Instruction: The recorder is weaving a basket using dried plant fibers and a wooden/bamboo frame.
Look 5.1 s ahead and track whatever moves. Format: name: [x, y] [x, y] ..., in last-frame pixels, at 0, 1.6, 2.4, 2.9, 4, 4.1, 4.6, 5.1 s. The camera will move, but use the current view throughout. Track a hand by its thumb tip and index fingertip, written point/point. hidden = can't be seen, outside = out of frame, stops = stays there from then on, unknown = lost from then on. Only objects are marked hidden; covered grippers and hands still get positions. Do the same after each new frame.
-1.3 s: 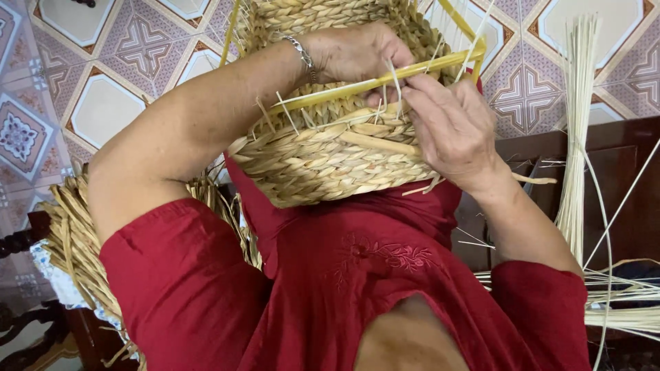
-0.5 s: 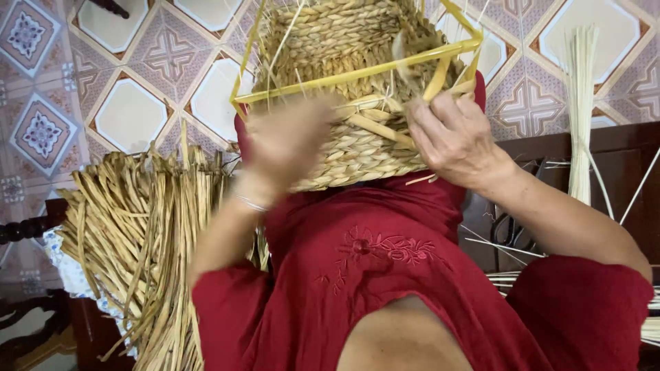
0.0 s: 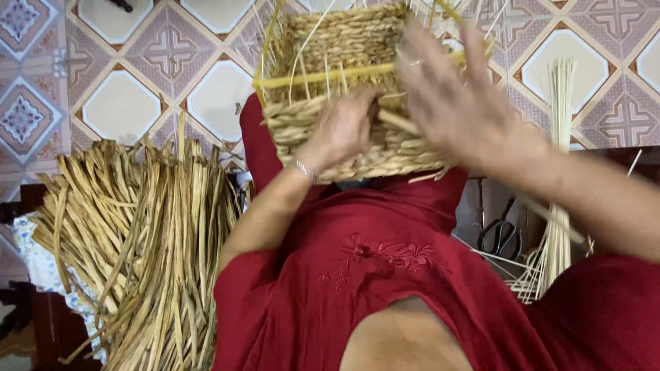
woven basket with yellow frame: [361, 93] [356, 89] [360, 81] [357, 84] [358, 81] [356, 80] [358, 83] [350, 81]
short pale fiber strand: [404, 124] [452, 147] [436, 66] [502, 95] [439, 113] [467, 135] [449, 119] [446, 116]
long golden fiber strand: hidden [479, 98] [430, 124] [404, 106] [444, 77] [517, 126] [531, 108] [489, 91]
left hand: [371, 106]/[377, 88] [384, 67]/[374, 62] [393, 90]/[384, 79] [377, 72]/[376, 75] [397, 97]/[408, 82] [402, 90]/[405, 80] [392, 80]/[391, 82] [391, 57]/[401, 47]

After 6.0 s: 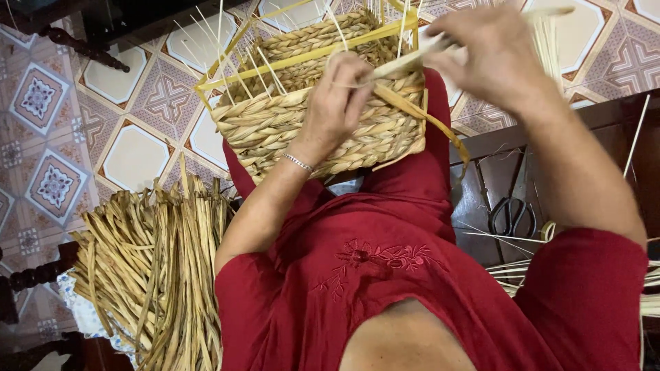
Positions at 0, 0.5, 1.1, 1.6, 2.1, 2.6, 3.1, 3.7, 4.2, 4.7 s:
short pale fiber strand: [443, 43] [410, 76] [451, 70] [445, 91] [423, 94] [477, 58] [405, 22] [419, 50] [428, 62] [461, 60]
long golden fiber strand: [433, 122] [442, 135] [464, 120] [484, 106] [488, 132] [482, 153] [458, 123] stops
left hand: [370, 80]/[368, 68] [372, 63]/[369, 48] [378, 77]/[395, 55] [390, 77]/[388, 60] [386, 66]/[378, 66] [384, 64]/[395, 40] [393, 63]/[387, 52] [386, 98]/[388, 75] [173, 200]/[165, 196] [162, 211]/[167, 213]
right hand: [427, 58]/[436, 45] [410, 81]/[425, 69] [434, 79]/[447, 73] [439, 36]/[445, 36] [419, 74]/[433, 62] [429, 61]/[423, 57] [414, 49]/[413, 30] [432, 54]/[441, 40] [442, 50]/[436, 56] [490, 50]/[486, 45]

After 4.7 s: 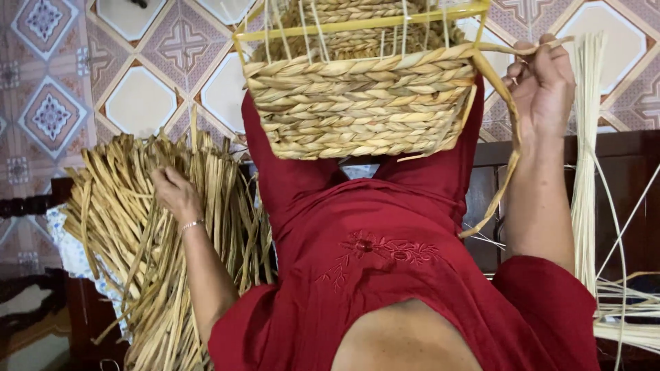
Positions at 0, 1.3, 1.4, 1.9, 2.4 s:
woven basket with yellow frame: [361, 72] [346, 58] [347, 58] [347, 55] [342, 52]
short pale fiber strand: [521, 50] outside stops
long golden fiber strand: [515, 134] [515, 134] [515, 134] [515, 134] [512, 65]
left hand: [172, 167]/[177, 169] [423, 35]/[426, 27] [426, 30]/[434, 16] [425, 29]/[433, 30] [430, 45]/[427, 55]
right hand: [551, 45]/[548, 38] [567, 1]/outside [532, 3]/outside [442, 36]/[444, 32] [477, 64]/[475, 62]

